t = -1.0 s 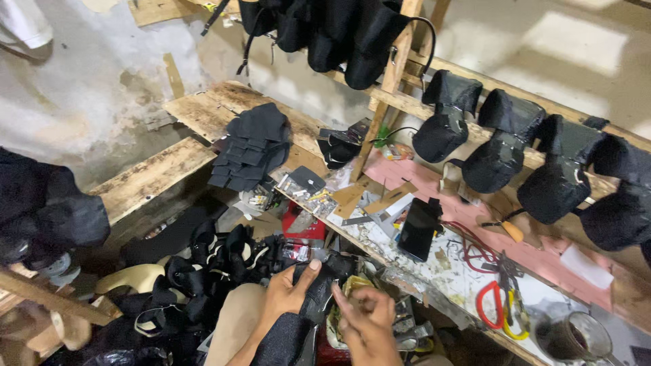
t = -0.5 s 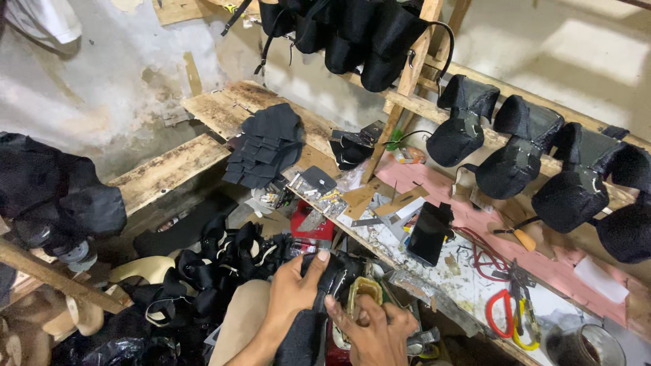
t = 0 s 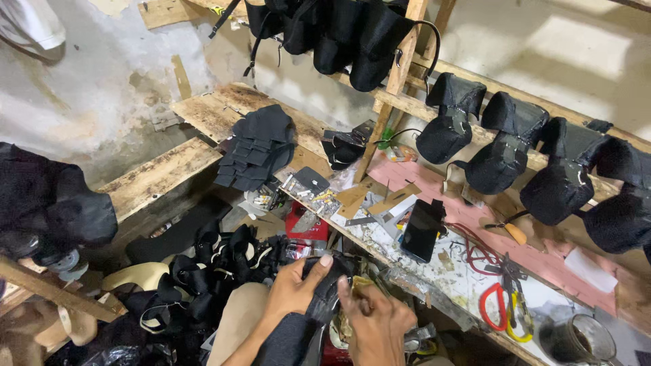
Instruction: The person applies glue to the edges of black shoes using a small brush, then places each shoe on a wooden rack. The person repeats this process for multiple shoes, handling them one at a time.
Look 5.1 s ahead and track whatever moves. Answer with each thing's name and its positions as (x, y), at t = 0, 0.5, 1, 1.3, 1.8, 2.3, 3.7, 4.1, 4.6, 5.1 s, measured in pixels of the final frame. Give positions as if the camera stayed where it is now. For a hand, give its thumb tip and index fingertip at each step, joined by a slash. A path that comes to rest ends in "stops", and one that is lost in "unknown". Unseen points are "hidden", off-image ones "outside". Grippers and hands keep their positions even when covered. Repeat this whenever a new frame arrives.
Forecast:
black shoe: (309, 310) (304, 303) (325, 272) (311, 288) (292, 297) (302, 281) (326, 286) (329, 291) (327, 293) (324, 269)
left hand: (327, 260)/(331, 274) (304, 246)/(310, 258) (306, 280)/(302, 276) (278, 291)/(283, 282) (271, 281)/(294, 282) (287, 280)/(300, 265) (314, 288)/(327, 264) (316, 294)/(332, 275) (311, 289)/(327, 272) (304, 273)/(311, 274)
right hand: (359, 318)/(334, 298) (334, 315)/(332, 300) (313, 329)/(371, 269) (355, 294)/(350, 255) (350, 312)/(350, 288) (368, 303)/(360, 307) (357, 329)/(332, 313) (357, 315)/(337, 297) (349, 334)/(326, 316) (331, 320)/(343, 281)

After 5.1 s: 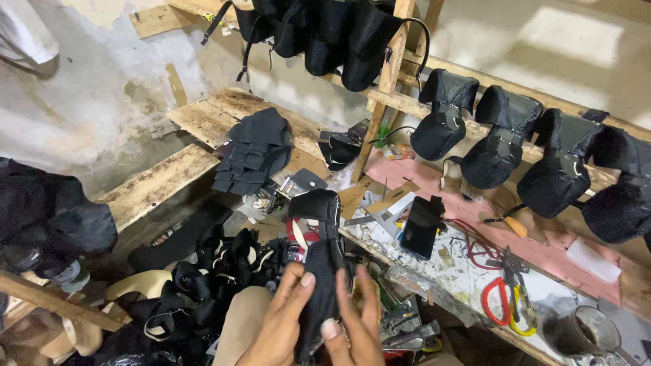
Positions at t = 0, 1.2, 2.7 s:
black shoe: (322, 270) (332, 279) (322, 299)
left hand: (303, 275)/(310, 275) (315, 292)/(300, 305) (321, 275)/(316, 291)
right hand: (331, 321)/(343, 282) (357, 308)/(351, 292) (334, 336)/(326, 321)

